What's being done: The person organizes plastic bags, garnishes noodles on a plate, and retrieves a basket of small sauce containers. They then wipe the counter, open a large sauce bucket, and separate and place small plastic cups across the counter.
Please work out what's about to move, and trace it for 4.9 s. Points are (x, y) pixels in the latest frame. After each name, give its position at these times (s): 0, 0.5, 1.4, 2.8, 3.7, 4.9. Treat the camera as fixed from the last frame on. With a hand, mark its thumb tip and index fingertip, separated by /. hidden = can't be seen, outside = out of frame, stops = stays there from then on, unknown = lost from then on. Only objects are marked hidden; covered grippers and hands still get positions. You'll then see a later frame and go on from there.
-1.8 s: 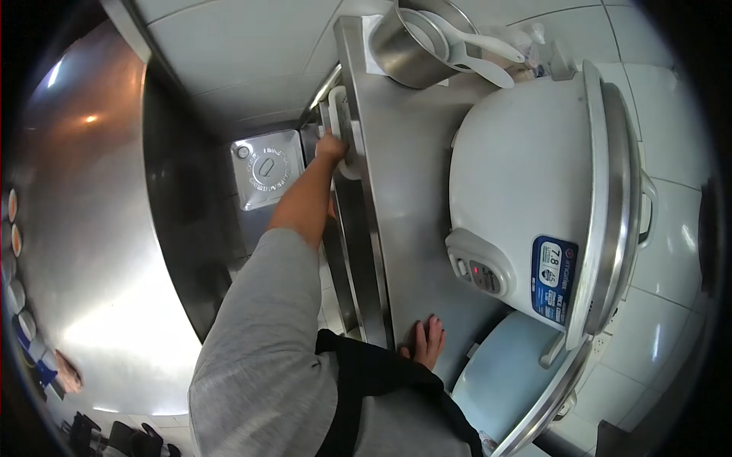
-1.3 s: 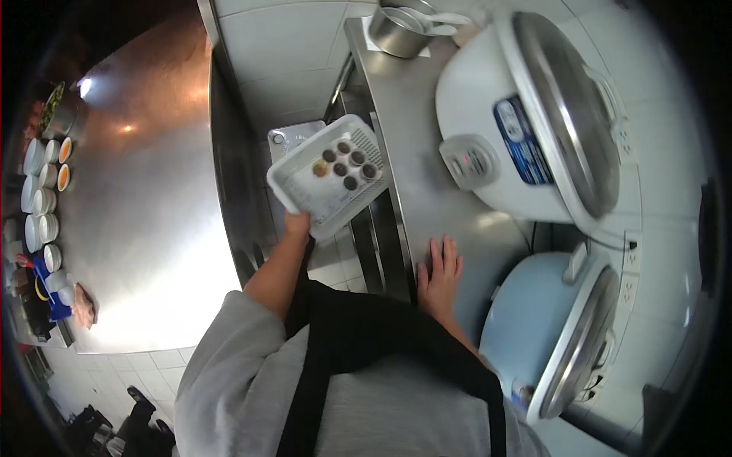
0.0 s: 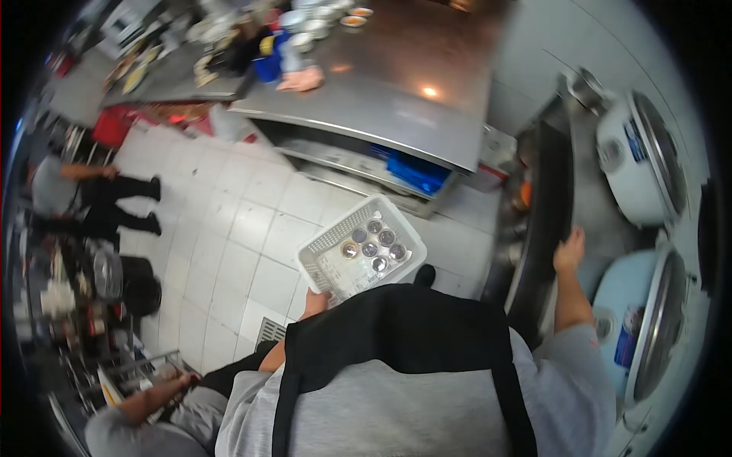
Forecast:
white perforated plastic basket: (360, 251) (224, 224) (148, 193) (115, 97) (123, 84) (129, 78)
small cup of amber sauce: (350, 249) (216, 227) (144, 198) (113, 99) (123, 84) (127, 78)
small cup of dark sauce: (359, 236) (216, 211) (144, 188) (114, 92) (126, 78) (126, 73)
small cup of dark sauce: (369, 249) (230, 214) (149, 185) (118, 94) (128, 83) (132, 73)
small cup of dark sauce: (380, 264) (240, 218) (154, 182) (119, 94) (125, 86) (132, 72)
small cup of dark sauce: (374, 226) (223, 196) (143, 177) (120, 87) (134, 75) (135, 68)
small cup of dark sauce: (397, 251) (249, 198) (158, 169) (125, 86) (132, 82) (142, 65)
small cup of dark sauce: (387, 236) (234, 194) (149, 172) (121, 86) (132, 77) (135, 66)
large oval plate of yellow food: hidden (136, 80) (136, 80) (156, 74) (161, 57) (161, 57)
left hand: (329, 295)/(323, 280) (219, 273)/(211, 263) (146, 222)/(144, 224) (104, 114)/(105, 113) (107, 98)/(110, 93) (117, 96)/(119, 95)
right hand: (563, 244)/(577, 226) (519, 223)/(534, 205) (195, 151)/(197, 150) (159, 70)/(165, 66) (148, 58)/(154, 57) (137, 69)/(143, 65)

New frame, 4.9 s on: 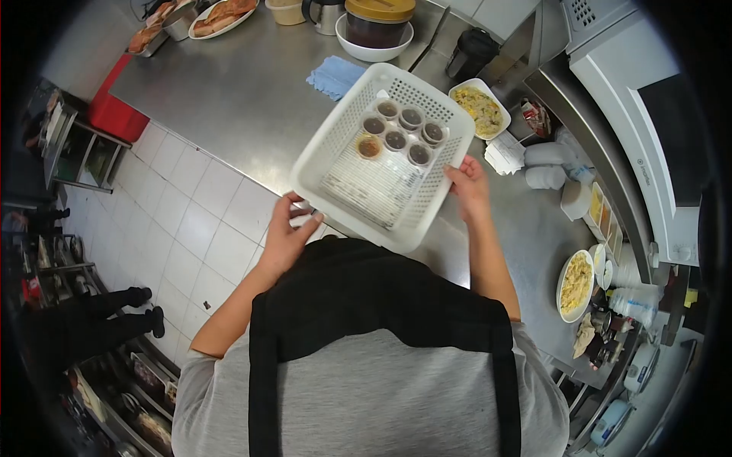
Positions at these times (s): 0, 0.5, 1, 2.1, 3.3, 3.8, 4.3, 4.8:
small cup of amber sauce: (369, 147) (373, 155) (349, 194) (344, 195) hidden hidden hidden hidden
small cup of dark sauce: (374, 126) (356, 192) stops
small cup of dark sauce: (395, 141) (396, 142) (396, 144) (396, 144) (386, 187) (381, 203) stops
small cup of dark sauce: (419, 154) (419, 154) (419, 154) (419, 154) (419, 154) (407, 130) (396, 110) (399, 161)
small cup of dark sauce: (388, 110) (386, 116) (386, 116) (386, 116) (386, 116) (386, 116) (385, 116) (392, 165)
left hand: (320, 217)/(307, 196) (324, 206)/(315, 188) stops
right hand: (445, 163)/(453, 153) (381, 166)/(383, 160) (362, 203)/(364, 195) (369, 185)/(369, 163) (394, 196)/(385, 175) (409, 193)/(397, 162) (396, 121)/(397, 99) (406, 172)/(389, 145)

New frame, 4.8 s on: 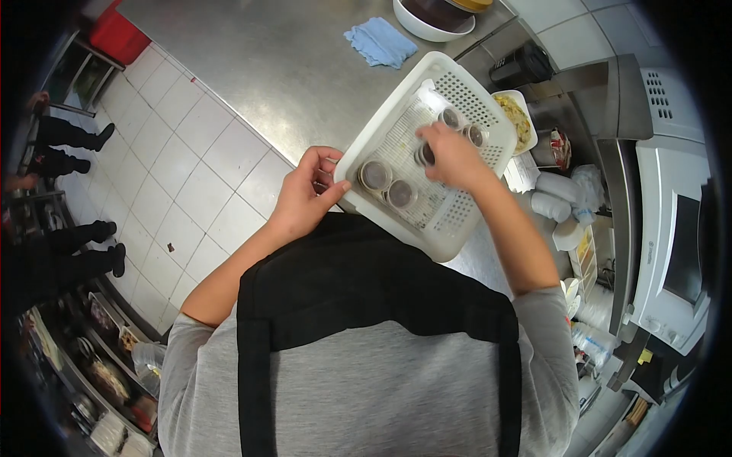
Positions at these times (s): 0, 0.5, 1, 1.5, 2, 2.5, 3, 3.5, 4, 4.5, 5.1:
white perforated plastic basket: (426, 155) (430, 152) (426, 154) (426, 155) (427, 154) (430, 155) (429, 153) (315, 107) (286, 63) (288, 33) (290, 25)
small cup of dark sauce: (375, 175) (375, 175) (375, 175) (375, 175) (375, 175) (375, 175) (375, 175) (242, 152) (230, 107) (233, 59) (237, 57)
small cup of dark sauce: (428, 153) (425, 211) (425, 211) (425, 211) (425, 211) (425, 211) hidden hidden hidden hidden hidden
small cup of dark sauce: (474, 136) (474, 136) (466, 148) (398, 176) (408, 197) (408, 197) (408, 197) (284, 164) (262, 111) (259, 65) (263, 61)
small cup of dark sauce: (450, 118) (450, 118) (450, 118) (450, 118) (450, 118) (457, 172) (437, 216) (326, 173) (293, 116) (284, 76) (292, 64)
blue cleaning cloth: (380, 42) (380, 42) (380, 42) (380, 42) (380, 42) (380, 42) (380, 42) (380, 42) (403, 84) (425, 149) (505, 203)
left hand: (348, 185)/(341, 159) (348, 185)/(341, 156) (347, 187)/(342, 159) (346, 186)/(339, 161) (348, 187)/(340, 160) (352, 174)/(357, 134) (370, 153)/(373, 124) (220, 133)/(223, 109) (206, 92)/(205, 78) (217, 45)/(217, 34) (434, 24)/(412, 24)
right hand: (432, 168)/(423, 134) (457, 182)/(456, 138) (469, 159)/(472, 137) (398, 196)/(398, 157) (435, 165)/(447, 133) (455, 187)/(466, 167) (474, 217)/(485, 212) (439, 105)/(442, 93) (413, 98)/(408, 77) (425, 169)/(426, 148) (493, 212)/(505, 199)

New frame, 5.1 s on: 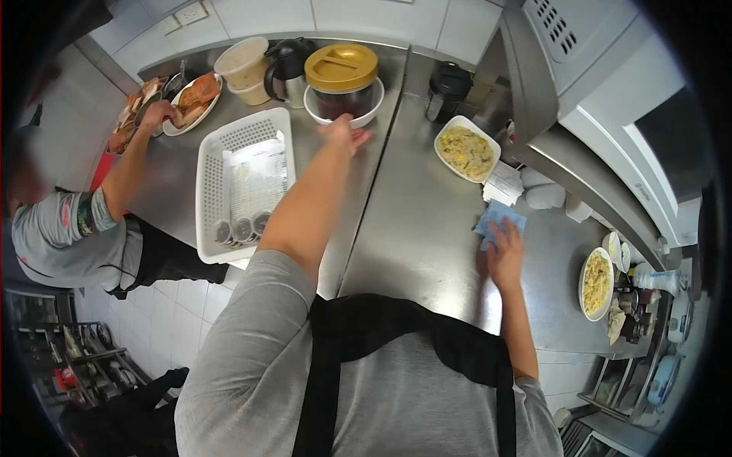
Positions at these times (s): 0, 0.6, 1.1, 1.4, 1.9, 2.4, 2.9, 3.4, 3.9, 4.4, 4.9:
blue cleaning cloth: (500, 225) (525, 243) (518, 251) (527, 257) stops
round white bowl: (343, 109) (367, 157) (414, 214) (429, 228) (439, 237) stops
large clear bucket of dark sauce: (342, 91) (369, 140) (420, 218) (439, 238) (434, 266) (423, 237) (467, 254) (467, 254) (467, 254) (476, 241) (470, 228)
yellow bucket lid: (341, 66) (363, 113) (428, 182) (448, 197) (448, 217) (459, 206) (535, 217) (420, 251) (350, 205) (351, 184) (351, 184)
left hand: (349, 114)/(336, 123) (356, 171)/(364, 176) (402, 245)/(393, 233) (406, 252)/(406, 250) (438, 273)/(402, 208) (433, 261)/(416, 188) (404, 272)/(391, 199) (348, 280)/(366, 253) (342, 232)/(333, 226) (431, 261)/(410, 193) (437, 256)/(415, 201)
right hand: (490, 244)/(494, 227) (516, 257)/(520, 253) (517, 254)/(522, 248) (511, 247)/(492, 236) (465, 204)/(454, 208) (448, 198)/(452, 184) (538, 216)/(539, 193) (457, 251)/(426, 232) (445, 306)/(437, 298) (478, 257)/(487, 220) (457, 263)/(483, 205)

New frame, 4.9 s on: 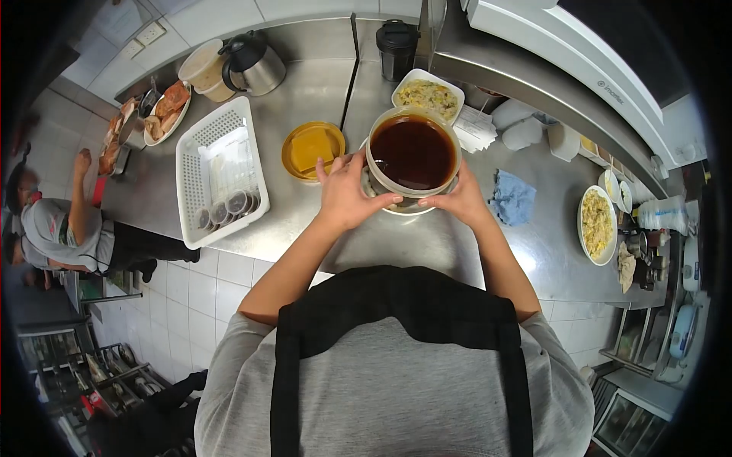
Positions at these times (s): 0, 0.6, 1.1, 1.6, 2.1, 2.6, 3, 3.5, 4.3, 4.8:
stack of clear plastic cups: hidden hidden hidden hidden (485, 211) (597, 212) (484, 253) (463, 246) (474, 240) (453, 258)
long stack of translucent cups: (510, 113) (510, 113) (510, 113) (515, 138) (499, 153) (483, 169) stops
short stack of translucent cups: (522, 134) (522, 134) (522, 134) (525, 158) (511, 175) (494, 192) stops
small clear plastic cup: hidden hidden hidden hidden hidden hidden hidden (395, 240) (343, 189) (343, 189)
small clear plastic cup: hidden hidden hidden hidden hidden hidden hidden hidden (371, 215) (350, 208)
left hand: (399, 202)/(367, 151) (394, 203)/(366, 151) (350, 232)/(346, 234) (389, 273)/(386, 269) (480, 233)/(468, 191) (505, 196)/(491, 165) (465, 257)/(463, 262) (420, 261)/(406, 250) (414, 251)/(406, 240) (439, 267)/(436, 268)
right hand: (421, 206)/(440, 144) (422, 208)/(447, 138) (545, 177)/(553, 171) (524, 144)/(525, 122) (485, 227)/(480, 192) (579, 225)/(607, 197) (472, 269)/(488, 237) (448, 263)/(461, 231) (459, 254)/(471, 223) (441, 273)/(453, 243)

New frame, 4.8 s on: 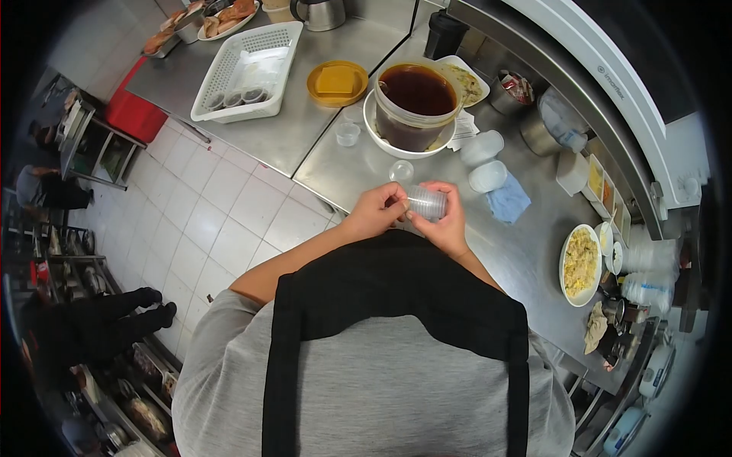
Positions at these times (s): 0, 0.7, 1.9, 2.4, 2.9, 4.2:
stack of clear plastic cups: (426, 202) (356, 181) (360, 169) (362, 165) (362, 166) (368, 169)
left hand: (408, 205)/(405, 207) (332, 174)/(334, 178) (314, 109)/(310, 107) (326, 125)/(328, 116) (311, 120)/(311, 116) (314, 122)/(310, 111)
right hand: (409, 214)/(430, 188) (342, 188)/(348, 162) (347, 169)/(358, 154) (345, 167)/(363, 151) (347, 171)/(364, 153) (350, 174)/(369, 154)

